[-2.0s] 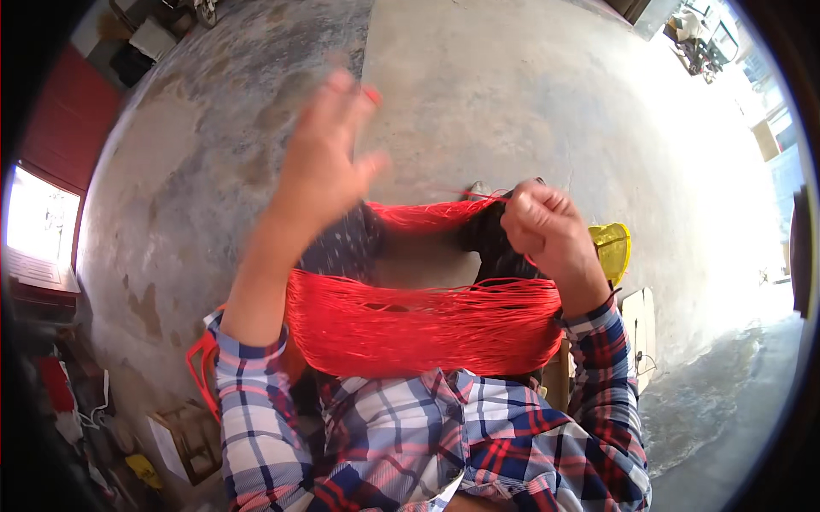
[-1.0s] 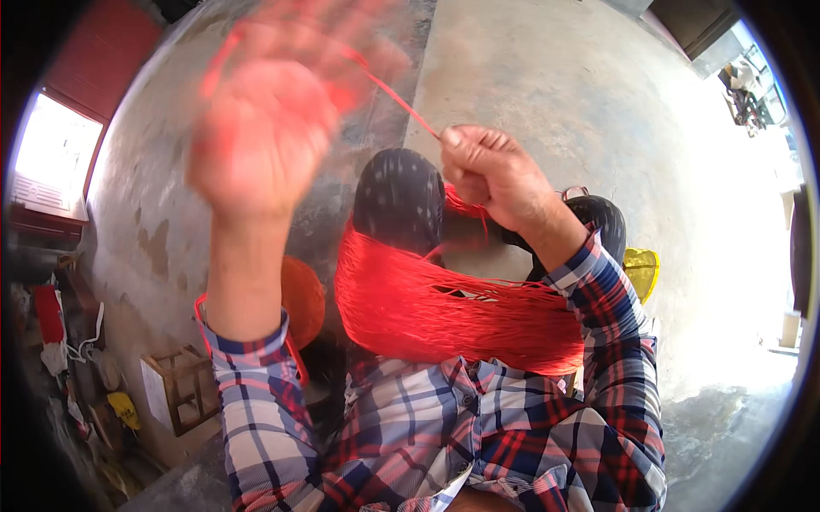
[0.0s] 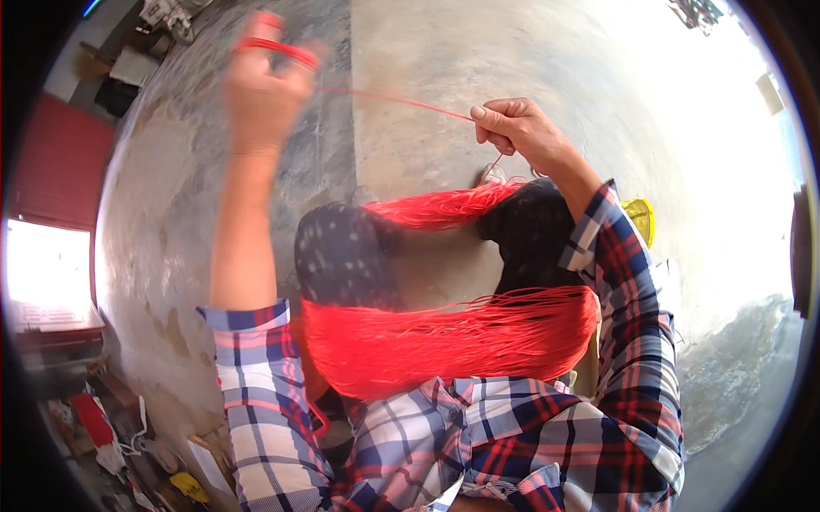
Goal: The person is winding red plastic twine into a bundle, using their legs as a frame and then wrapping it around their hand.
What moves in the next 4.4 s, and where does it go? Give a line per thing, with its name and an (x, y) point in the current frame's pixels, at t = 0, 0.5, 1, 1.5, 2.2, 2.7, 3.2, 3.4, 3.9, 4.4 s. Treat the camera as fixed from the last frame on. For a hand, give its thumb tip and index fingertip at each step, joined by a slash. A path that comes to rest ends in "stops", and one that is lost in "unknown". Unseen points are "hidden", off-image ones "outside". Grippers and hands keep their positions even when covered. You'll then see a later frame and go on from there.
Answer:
large hank of red plastic twine: (448, 343) (448, 343) (446, 358) (440, 360) (459, 349) (440, 350) (450, 347) (437, 350) stops
small coil of red plastic twine: (278, 50) (434, 22) (502, 6) hidden hidden hidden hidden hidden hidden (637, 112)
left hand: (298, 70)/(288, 38) outside outside outside/(688, 19) unknown
right hand: (474, 111)/(487, 139) (504, 151)/(496, 159) (500, 211)/(488, 212) (459, 201)/(450, 191) (528, 205)/(520, 195) (517, 229)/(506, 232) (521, 217)/(528, 207) (545, 232)/(546, 224) (676, 239)/(654, 246) (666, 260)/(648, 287)

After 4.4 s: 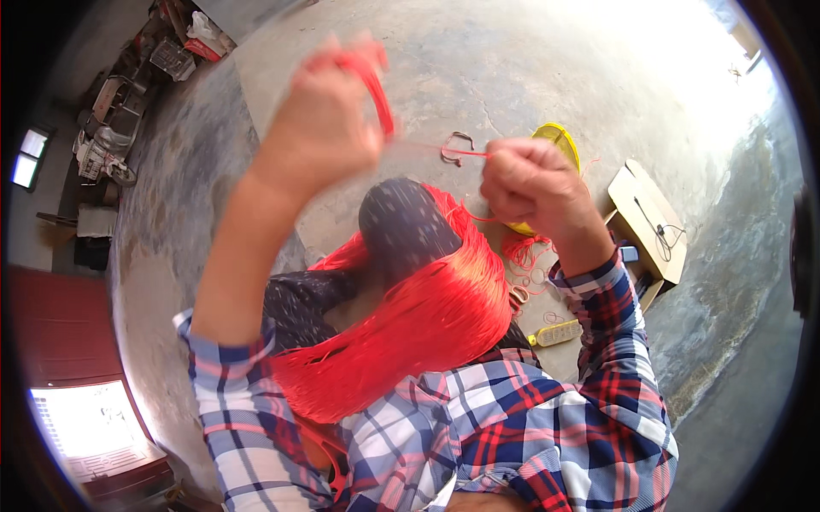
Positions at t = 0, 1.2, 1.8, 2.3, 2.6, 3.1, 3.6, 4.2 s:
small coil of red plastic twine: (363, 77) (135, 341) (159, 214) (328, 170) (305, 10) (384, 143) (275, 263) (184, 330)
left hand: (375, 135)/(397, 89) (184, 331)/(183, 291) (196, 237)/(178, 207) (342, 189)/(351, 157) (318, 21)/outside (395, 203)/(408, 170) (253, 281)/(255, 246) (216, 358)/(220, 308)
right hand: (490, 159)/(498, 195) (214, 271)/(242, 275) (231, 186)/(267, 187) (380, 102)/(411, 124) (464, 101)/(483, 131) (450, 137)/(472, 169) (242, 207)/(286, 228) (218, 251)/(241, 255)

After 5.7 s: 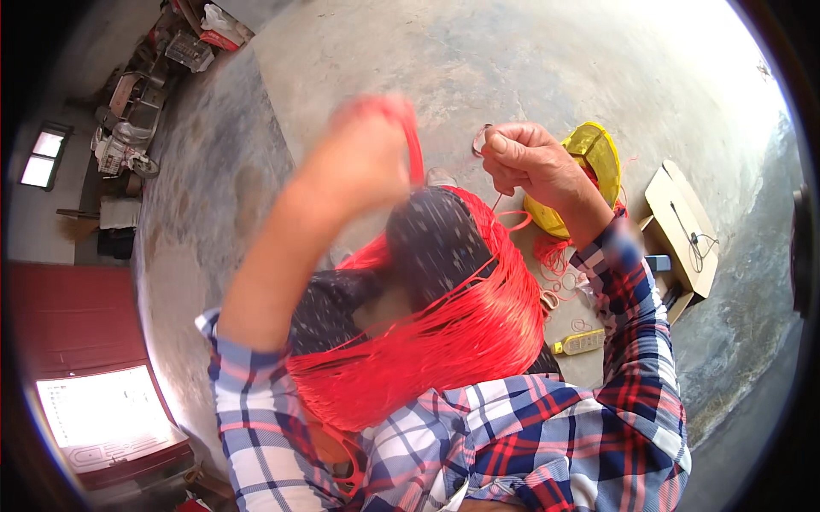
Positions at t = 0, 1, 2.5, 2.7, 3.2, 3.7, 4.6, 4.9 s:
small coil of red plastic twine: (398, 124) (215, 293) (426, 198) (343, 36) (371, 182) (231, 279) (120, 207) (141, 148)
left hand: (425, 180)/(436, 145) (227, 319)/(222, 281) (407, 201)/(472, 159) (389, 102)/(402, 63) (377, 232)/(388, 203) (234, 283)/(230, 236) (82, 220)/(110, 138) (116, 145)/(130, 119)
right hand: (492, 136)/(514, 170) (228, 276)/(261, 293) (520, 110)/(535, 135) (525, 121)/(541, 151) (420, 152)/(445, 187) (233, 250)/(266, 262) (325, 55)/(346, 70) (398, 85)/(419, 98)

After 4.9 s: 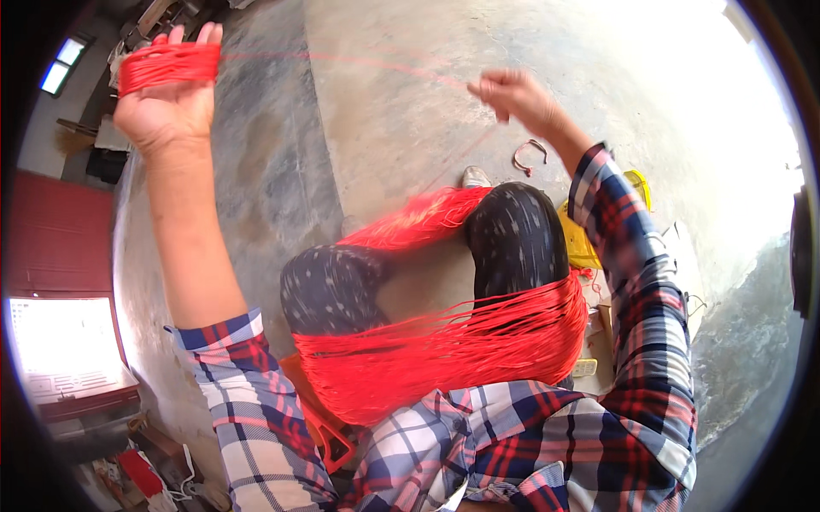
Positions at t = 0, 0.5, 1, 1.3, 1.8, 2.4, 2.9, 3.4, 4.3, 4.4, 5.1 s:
large hank of red plastic twine: (446, 358) (446, 358) (449, 426) (450, 417) (452, 390) (466, 366) stops
small coil of red plastic twine: (169, 68) (262, 119) (203, 105) (226, 108) (293, 84) (493, 33) (604, 217) (600, 207) (178, 238) (221, 254) (319, 216)
left hand: (143, 55)/(166, 32) (287, 107)/(357, 48) (203, 53)/(223, 38) (210, 54)/(238, 46) (253, 8)/outside (495, 43)/(500, 20) (567, 270)/(585, 259) (592, 203)/(614, 188) (204, 238)/(172, 189) (241, 258)/(222, 208) (346, 195)/(379, 163)
right hand: (468, 83)/(482, 102) (438, 109)/(443, 122) (460, 233)/(459, 213) (473, 222)/(469, 212) (468, 243)/(467, 242) (521, 134)/(486, 122) (641, 158)/(640, 178) (637, 201)/(633, 221) (264, 240)/(300, 256) (263, 234)/(297, 246) (412, 97)/(444, 121)

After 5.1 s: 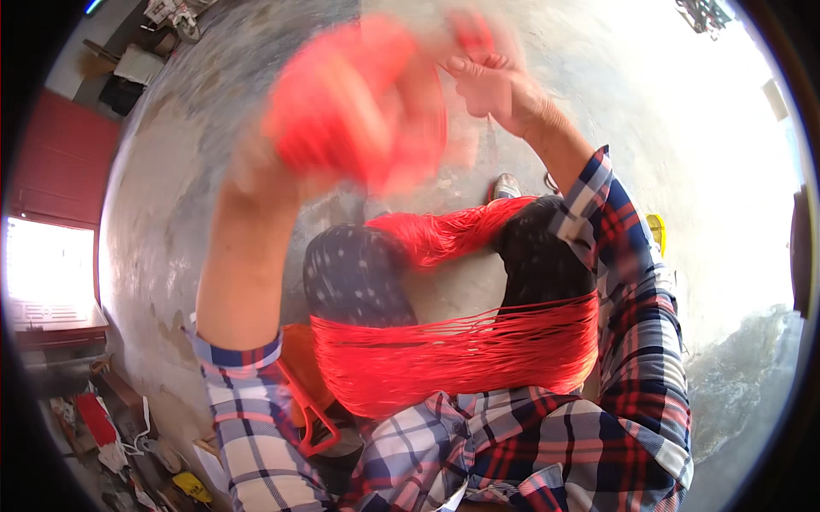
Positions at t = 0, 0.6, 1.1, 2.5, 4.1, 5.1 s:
small coil of red plastic twine: (348, 102) (516, 31) (576, 177) (309, 206) (571, 29) (563, 241)
left hand: (385, 81)/(420, 73) (539, 61)/(540, 43) (562, 219)/(588, 203) (319, 224)/(349, 170) (586, 74)/(586, 65) (556, 250)/(582, 210)
right hand: (454, 52)/(477, 83) (605, 165)/(608, 189) (629, 191)/(625, 219) (401, 3)/(416, 33) (603, 159)/(598, 186) (590, 149)/(594, 182)

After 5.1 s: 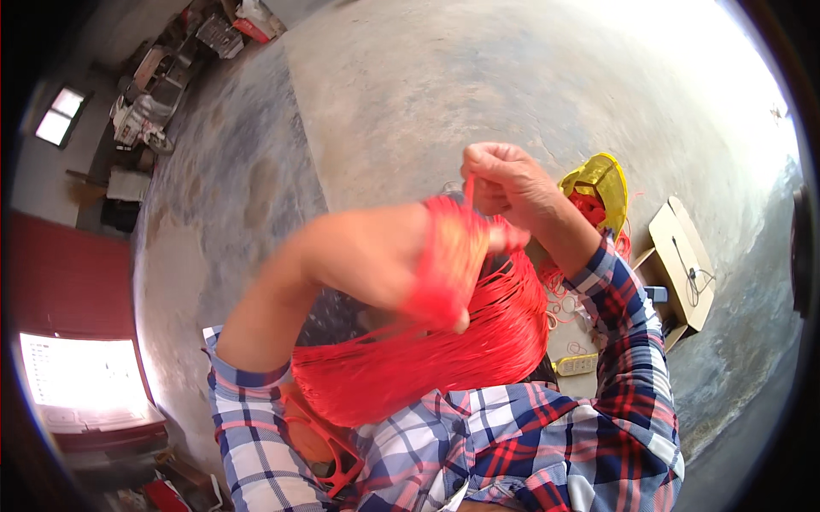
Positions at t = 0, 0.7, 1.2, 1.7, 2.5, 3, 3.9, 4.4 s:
small coil of red plastic twine: (446, 260) (172, 227) (157, 152) (327, 50) (412, 46) (166, 186) (189, 189) (209, 65)
left hand: (432, 274)/(471, 217) (195, 215)/(192, 198) (204, 143)/(184, 116) (341, 63)/(342, 41) (455, 101)/(464, 55) (217, 170)/(203, 116) (234, 189)/(243, 176) (276, 75)/(277, 69)
right hand: (465, 150)/(486, 178) (259, 209)/(285, 214) (351, 121)/(385, 138) (442, 99)/(462, 122) (488, 146)/(511, 180) (302, 178)/(331, 206) (305, 144)/(346, 158) (403, 93)/(430, 123)

